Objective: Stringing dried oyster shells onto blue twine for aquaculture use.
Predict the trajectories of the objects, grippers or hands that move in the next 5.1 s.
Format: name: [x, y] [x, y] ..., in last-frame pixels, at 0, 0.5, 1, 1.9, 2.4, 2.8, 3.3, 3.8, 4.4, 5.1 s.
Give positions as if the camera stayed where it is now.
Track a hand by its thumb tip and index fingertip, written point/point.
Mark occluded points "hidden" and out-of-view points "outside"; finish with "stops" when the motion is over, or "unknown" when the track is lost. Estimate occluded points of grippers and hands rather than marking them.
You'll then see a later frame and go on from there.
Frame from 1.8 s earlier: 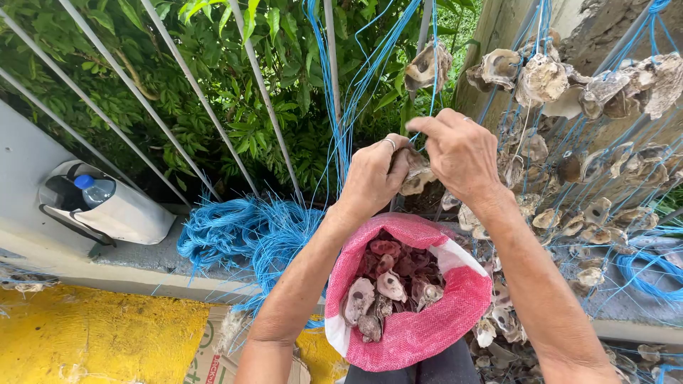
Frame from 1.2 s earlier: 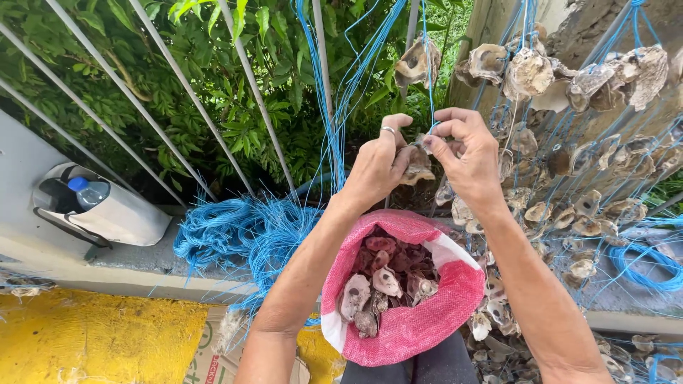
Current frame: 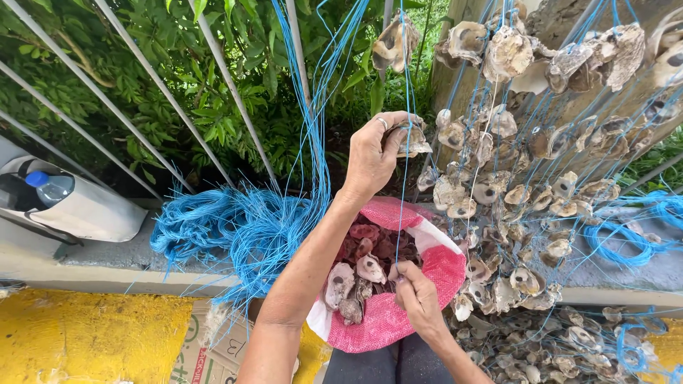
blue twine strand: [402, 194] [399, 207] [396, 209] [397, 216] [425, 230] [427, 225] [450, 216] [456, 219] [466, 218] [483, 217]
broad beige oyster shell: [413, 140] [421, 153] [413, 153] [410, 162] [386, 138] stops
left hand: [403, 131]/[410, 116] [407, 143]/[414, 128] [405, 132]/[408, 134] [400, 131]/[406, 134] [402, 241]/[401, 239] [408, 246]/[411, 238] [398, 249]/[397, 239] [374, 266]/[369, 247] [370, 255]/[370, 239] [387, 261]/[405, 247]
right hand: [401, 280]/[392, 279] [397, 282]/[387, 281] [397, 290]/[389, 288] [400, 296]/[392, 295] [442, 312]/[433, 311] [447, 315]/[437, 314] [446, 308]/[436, 304] [447, 315]/[443, 299] [448, 313]/[440, 305] [471, 303]/[466, 293]

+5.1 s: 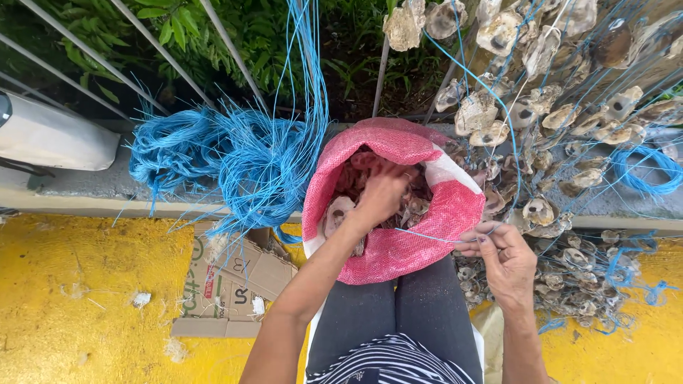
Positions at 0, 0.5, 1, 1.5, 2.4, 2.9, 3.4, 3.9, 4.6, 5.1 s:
blue twine strand: [513, 139] [524, 136] [515, 136] [508, 138] [541, 126] [540, 121] [529, 122] [545, 127] [538, 127] [551, 133]
small white oyster shell: hidden hidden hidden hidden [403, 187] [392, 197] [395, 199] [404, 201] [398, 202] hidden
left hand: [391, 189]/[412, 173] [395, 195]/[401, 176] [371, 183]/[386, 173] [395, 181]/[401, 175] [392, 194]/[397, 172] [383, 176]/[401, 169] [393, 182]/[392, 169] [396, 189]/[403, 185] [397, 207]/[397, 192] [376, 189]/[398, 180]
right hand: [484, 236]/[480, 226] [487, 236]/[483, 226] [488, 237]/[484, 230] [486, 237]/[480, 229] [492, 233]/[493, 222] [474, 224]/[472, 216] [454, 225]/[456, 222] [437, 216]/[438, 207] [423, 213]/[422, 207] [457, 221]/[456, 215]

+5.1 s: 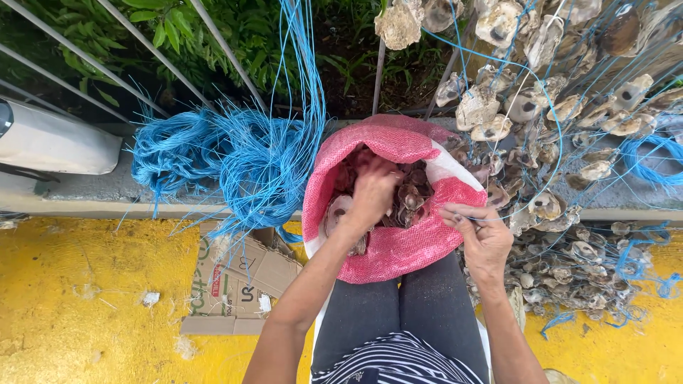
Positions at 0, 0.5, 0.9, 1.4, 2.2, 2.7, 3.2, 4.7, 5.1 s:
blue twine strand: [557, 123] [561, 121] [557, 118] [555, 117] [552, 111] [560, 117] [543, 117] [410, 176] [384, 123]
mottled oval oyster shell: hidden hidden hidden hidden hidden [390, 191] [399, 199] [354, 169] [381, 174]
left hand: [377, 185]/[399, 175] [407, 184]/[412, 182] [374, 167]/[374, 156] [371, 194]/[366, 171] [369, 176]/[376, 152] [383, 181]/[395, 173] [390, 195]/[397, 178] [351, 133]/[375, 139] [389, 147]/[399, 143]
right hand: [460, 215]/[459, 210] [463, 219]/[463, 212] [454, 214]/[453, 208] [451, 215]/[449, 208] [444, 215]/[443, 209] [438, 205]/[442, 198] [427, 208]/[429, 202] [509, 242]/[503, 235] [528, 239]/[537, 215]

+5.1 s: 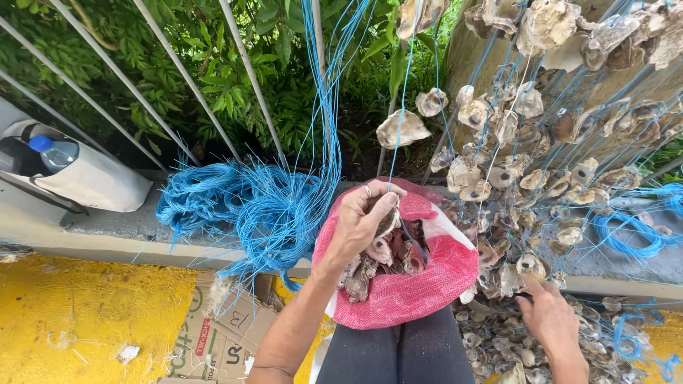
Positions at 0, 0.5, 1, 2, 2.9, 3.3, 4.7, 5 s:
blue twine strand: [391, 179] [400, 190] [395, 174] [409, 173] [439, 199] [445, 190] [417, 180] [413, 175]
broad beige oyster shell: [402, 129] [402, 129] [402, 129] [402, 129] [402, 129] [402, 129] [421, 132] [413, 122]
mottled oval oyster shell: [386, 220] [400, 226] [395, 231] [402, 229] [432, 205] [445, 214] [404, 179] [404, 179]
left hand: [394, 198]/[402, 196] [406, 208]/[412, 206] [396, 209]/[400, 204] [404, 214]/[406, 207] [430, 204]/[433, 189] [444, 207]/[454, 188] [422, 69]/[433, 61] [424, 47]/[434, 45]
right hand: [521, 298]/[528, 275] [422, 223]/[403, 225] [428, 206]/[425, 194] [413, 203]/[415, 192] [452, 280]/[444, 275] [440, 293]/[426, 280] [423, 304]/[416, 299] [425, 311]/[418, 307]

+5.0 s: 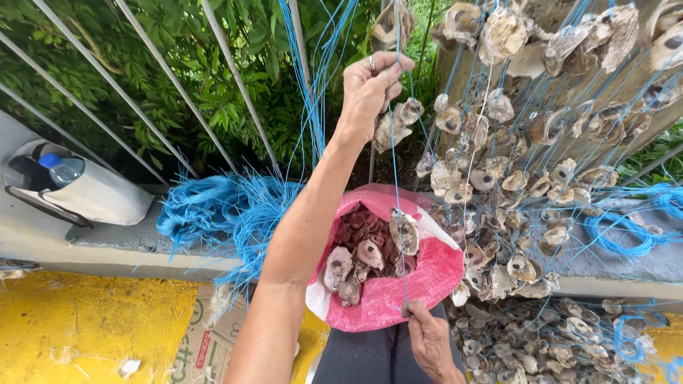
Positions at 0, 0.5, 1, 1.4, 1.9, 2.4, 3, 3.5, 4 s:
blue twine strand: [396, 181] [436, 231] [420, 234] [430, 233] [403, 243] [424, 228] [422, 219] [427, 222] [438, 224]
small dark-centered oyster shell: hidden hidden hidden hidden hidden [382, 253] [378, 260] [363, 255] hidden
left hand: [400, 65]/[409, 63] [366, 160]/[370, 167] [407, 266]/[405, 241] [398, 254]/[401, 236] [378, 259]/[387, 246] [379, 252]/[383, 244] [370, 261]/[373, 253] [351, 244]/[370, 244] [354, 244]/[365, 225]
right hand: [413, 315]/[407, 311] [457, 294]/[444, 288] [450, 291]/[438, 291] [453, 294]/[441, 288] [446, 320]/[440, 315] [448, 289]/[438, 283] [443, 280]/[439, 271] [435, 275]/[433, 270] [447, 276]/[444, 272]

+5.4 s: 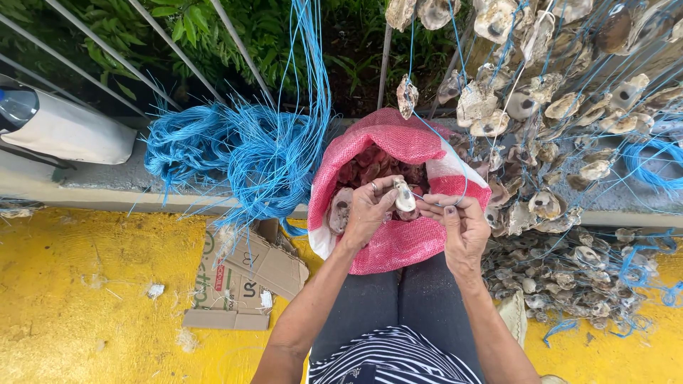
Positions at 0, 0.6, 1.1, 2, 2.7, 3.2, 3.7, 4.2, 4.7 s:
blue twine strand: [454, 155] [425, 158] [385, 170] [380, 200] [387, 197] [409, 203] [430, 205] [453, 209] [454, 209]
narrow white oyster shell: [403, 196] [405, 210] [401, 229] [380, 241] [389, 247] [390, 241] [407, 230] [426, 227] [440, 227]
left hand: [396, 190]/[402, 178] [406, 205]/[410, 187] [401, 232]/[408, 227] [383, 237]/[389, 231] [388, 246]/[390, 236] [389, 238]/[391, 232] [415, 237]/[410, 214] [431, 226]/[432, 215] [446, 226]/[459, 209]
right hand: [449, 204]/[442, 202] [428, 215]/[424, 208] [410, 238]/[402, 224] [417, 256]/[409, 246] [399, 231]/[391, 213] [406, 232]/[405, 221] [427, 234]/[427, 228] [461, 251]/[461, 250] [461, 260]/[460, 253]

